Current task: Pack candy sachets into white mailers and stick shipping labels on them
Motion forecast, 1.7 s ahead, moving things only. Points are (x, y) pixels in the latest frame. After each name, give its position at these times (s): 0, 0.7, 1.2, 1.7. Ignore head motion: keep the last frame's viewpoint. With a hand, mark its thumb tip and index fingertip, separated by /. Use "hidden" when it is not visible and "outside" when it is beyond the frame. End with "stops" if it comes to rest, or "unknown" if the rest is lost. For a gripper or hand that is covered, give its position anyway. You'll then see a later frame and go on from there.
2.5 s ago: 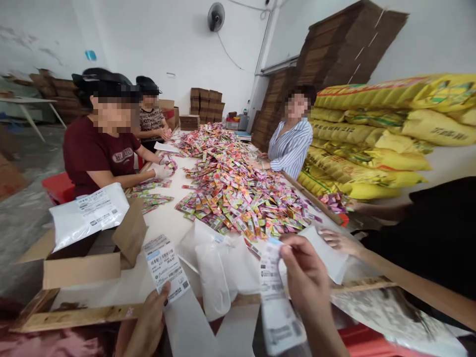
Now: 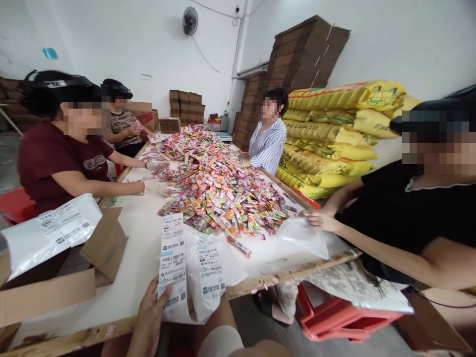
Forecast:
strip of shipping labels: (173, 270) (163, 272) (154, 264) (155, 244)
white padded mailer: (208, 275) (208, 275) (208, 275) (188, 283)
shipping label sticker: (210, 271) (210, 271) (210, 271) (183, 281)
left hand: (171, 282)/(167, 271) (162, 284)/(158, 274) (154, 267)/(155, 266) (163, 264)/(165, 261)

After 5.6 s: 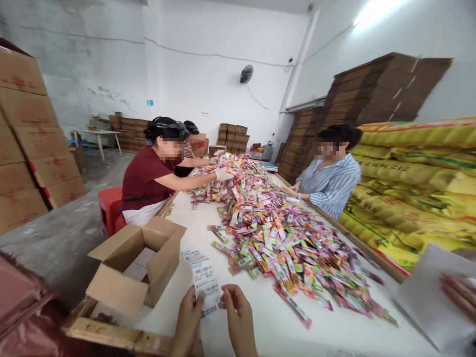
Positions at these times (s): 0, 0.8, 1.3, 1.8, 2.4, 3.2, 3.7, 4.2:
strip of shipping labels: (204, 284) (206, 293) (204, 294) (206, 293) (211, 317) (221, 349) outside hidden
white padded mailer: hidden hidden hidden (283, 299) (250, 297) (235, 303) stops
left hand: (207, 287)/(208, 287) (205, 290)/(203, 288) (205, 292)/(201, 286) (206, 291)/(203, 285) (204, 312)/(204, 301) (222, 350)/(220, 337) outside/(227, 346) unknown

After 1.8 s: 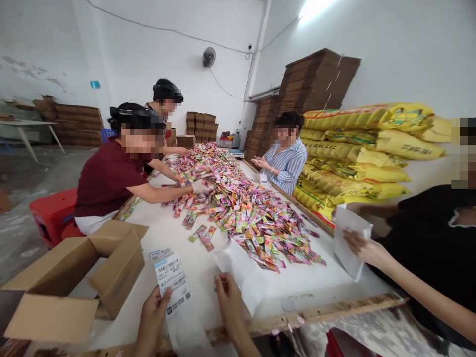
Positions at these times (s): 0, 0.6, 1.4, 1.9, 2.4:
strip of shipping labels: (173, 288) (177, 310) (185, 337) (195, 355) hidden
white padded mailer: (242, 273) (214, 279) (192, 293) stops
left hand: (173, 285)/(171, 280) (168, 308)/(171, 296) (187, 338)/(187, 325) outside/(193, 331) unknown
right hand: (217, 276)/(214, 280) (227, 302)/(212, 294) (200, 317)/(195, 299) (203, 327)/(204, 298) (204, 356)/outside

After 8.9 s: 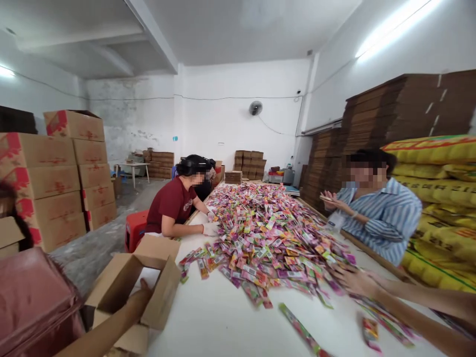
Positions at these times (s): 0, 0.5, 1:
shipping label on backing paper: hidden (144, 269) (156, 283)
right hand: (328, 272)/(327, 286) (273, 243)/(267, 241) (183, 341)/(186, 333)

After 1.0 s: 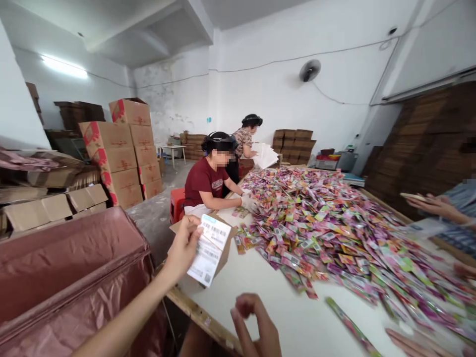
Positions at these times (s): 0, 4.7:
right hand: (235, 305)/(237, 298) (297, 327)/(303, 314)

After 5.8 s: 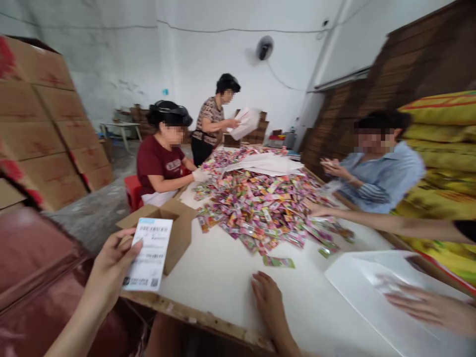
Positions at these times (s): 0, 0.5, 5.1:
shipping label on backing paper: (148, 255) (175, 266) (224, 257)
left hand: (147, 241)/(137, 231) (169, 246)/(163, 246) (248, 234)/(226, 211)
right hand: (255, 282)/(252, 275) (191, 283)/(191, 275) (335, 238)/(320, 230)

